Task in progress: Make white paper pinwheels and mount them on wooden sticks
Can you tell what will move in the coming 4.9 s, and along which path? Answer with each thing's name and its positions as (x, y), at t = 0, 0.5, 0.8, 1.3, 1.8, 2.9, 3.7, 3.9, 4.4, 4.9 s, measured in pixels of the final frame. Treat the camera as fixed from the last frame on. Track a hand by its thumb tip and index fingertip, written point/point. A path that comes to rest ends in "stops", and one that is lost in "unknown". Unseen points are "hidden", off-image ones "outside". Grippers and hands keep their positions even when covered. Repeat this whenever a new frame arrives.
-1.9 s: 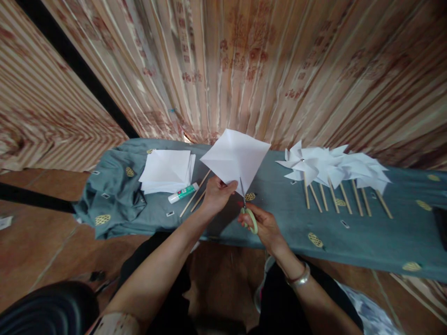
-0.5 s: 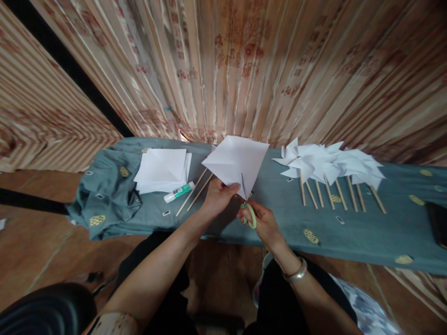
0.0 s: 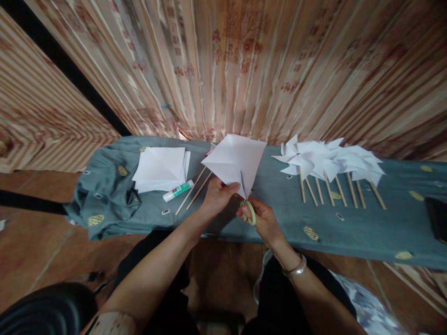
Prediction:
creased white paper square: (235, 162) (238, 161) (239, 162) (239, 162) (239, 162) (231, 159) (258, 186) (258, 182) (248, 180) (229, 155)
scissors with pale green handles: (247, 200) (247, 200) (248, 200) (247, 200) (247, 201) (244, 207) (292, 186) (289, 186) (276, 187) (251, 213)
left hand: (240, 186)/(237, 188) (241, 186)/(238, 187) (242, 187)/(239, 188) (242, 188)/(239, 187) (242, 188)/(239, 188) (235, 181)/(231, 183) (236, 194)/(238, 197) (238, 186)/(237, 186) (239, 176)/(235, 174) (217, 159)/(213, 154)
right hand: (240, 206)/(241, 209) (241, 206)/(241, 210) (242, 206)/(242, 209) (241, 206)/(242, 211) (241, 205)/(242, 210) (242, 214)/(237, 212) (276, 190)/(282, 193) (272, 191)/(280, 194) (263, 188)/(267, 191) (249, 223)/(241, 217)

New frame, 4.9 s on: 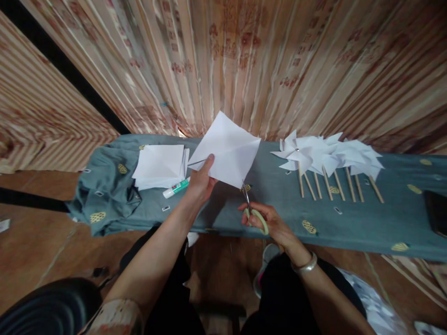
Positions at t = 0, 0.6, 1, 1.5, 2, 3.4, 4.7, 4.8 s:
creased white paper square: (227, 151) (234, 153) (235, 153) (234, 154) (232, 154) (236, 157) (241, 163) (242, 165)
left hand: (216, 155)/(211, 151) (221, 158)/(219, 157) (220, 159)/(220, 157) (221, 159)/(220, 156) (218, 159)/(217, 157) (222, 162)/(219, 154) (229, 167)/(227, 162) (230, 167)/(228, 162)

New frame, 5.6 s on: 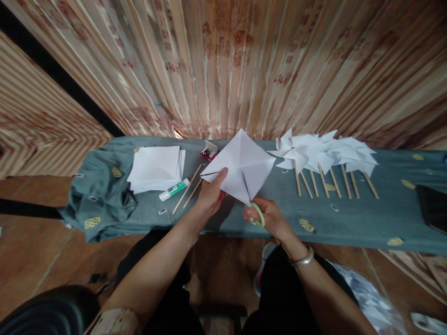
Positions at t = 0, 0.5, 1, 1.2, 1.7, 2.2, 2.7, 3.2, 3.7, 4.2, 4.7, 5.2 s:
creased white paper square: (240, 166) (240, 166) (240, 166) (240, 167) (236, 164) (237, 184) (244, 195) (233, 178) (208, 157) (220, 159) stops
scissors with pale green handles: (251, 203) (252, 203) (252, 202) (252, 203) (248, 207) (300, 191) (280, 188) (261, 179) (237, 213) (239, 207) stops
left hand: (228, 169)/(224, 162) (229, 170)/(226, 165) (229, 170)/(226, 165) (230, 170)/(227, 166) (224, 167)/(222, 162) (225, 182)/(224, 176) (225, 182)/(233, 186) (235, 186)/(233, 181) (217, 169)/(211, 165) (225, 173)/(221, 171) stops
right hand: (243, 210)/(245, 213) (242, 211)/(246, 214) (243, 210)/(246, 214) (243, 210)/(246, 214) (242, 219)/(240, 215) (283, 200)/(282, 190) (263, 195)/(267, 190) (245, 183)/(252, 180) (228, 223)/(228, 216) (231, 213)/(228, 214) (234, 215)/(230, 217) (233, 215)/(230, 217)

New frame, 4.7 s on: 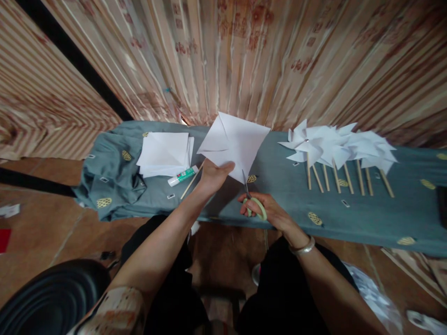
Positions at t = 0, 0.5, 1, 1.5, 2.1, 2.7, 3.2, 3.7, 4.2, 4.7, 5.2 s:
creased white paper square: (233, 147) (233, 147) (233, 148) (233, 148) (228, 148) (228, 149) (229, 151) (231, 152) (232, 154) stops
left hand: (236, 163)/(231, 160) (235, 164)/(231, 159) (235, 165)/(230, 156) (233, 165)/(229, 155) (231, 165)/(225, 161) (231, 165)/(225, 159) (231, 167)/(225, 158) (234, 169)/(226, 161) (235, 170)/(228, 162) stops

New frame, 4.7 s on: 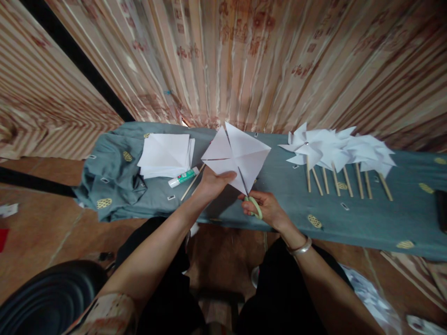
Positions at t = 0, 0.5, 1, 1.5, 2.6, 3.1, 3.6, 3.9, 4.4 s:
creased white paper square: (235, 157) (235, 158) (236, 160) (236, 160) (243, 168) (252, 177) (249, 169) (247, 165) (241, 150)
scissors with pale green handles: (249, 196) (249, 194) (250, 195) (249, 196) (304, 179) (287, 179) (276, 181) (276, 183) (265, 201)
left hand: (237, 172)/(231, 163) (238, 173)/(232, 161) (239, 176)/(232, 167) (238, 176)/(233, 165) (239, 181)/(236, 174) (245, 171)/(248, 172) (254, 176)/(248, 166) (247, 175)/(239, 156) (243, 165)/(233, 145)
right hand: (239, 207)/(238, 202) (240, 205)/(239, 201) (240, 205)/(239, 202) (239, 204)/(238, 202) (289, 185)/(286, 181) (273, 184)/(275, 177) (261, 183)/(266, 182) (266, 184)/(263, 187) (267, 208)/(252, 208)

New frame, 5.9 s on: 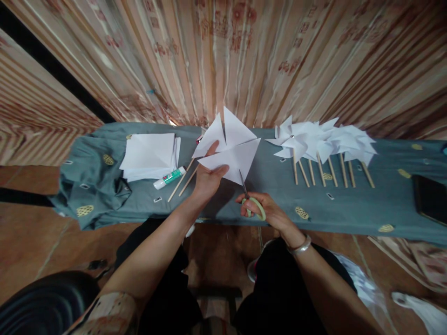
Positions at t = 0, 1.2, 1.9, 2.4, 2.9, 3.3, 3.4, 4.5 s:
creased white paper square: (228, 149) (230, 153) (232, 155) (233, 158) stops
left hand: (230, 167)/(219, 143) (231, 169)/(220, 144) (232, 172)/(221, 147) (234, 173)/(224, 149) (234, 175)/(224, 150) stops

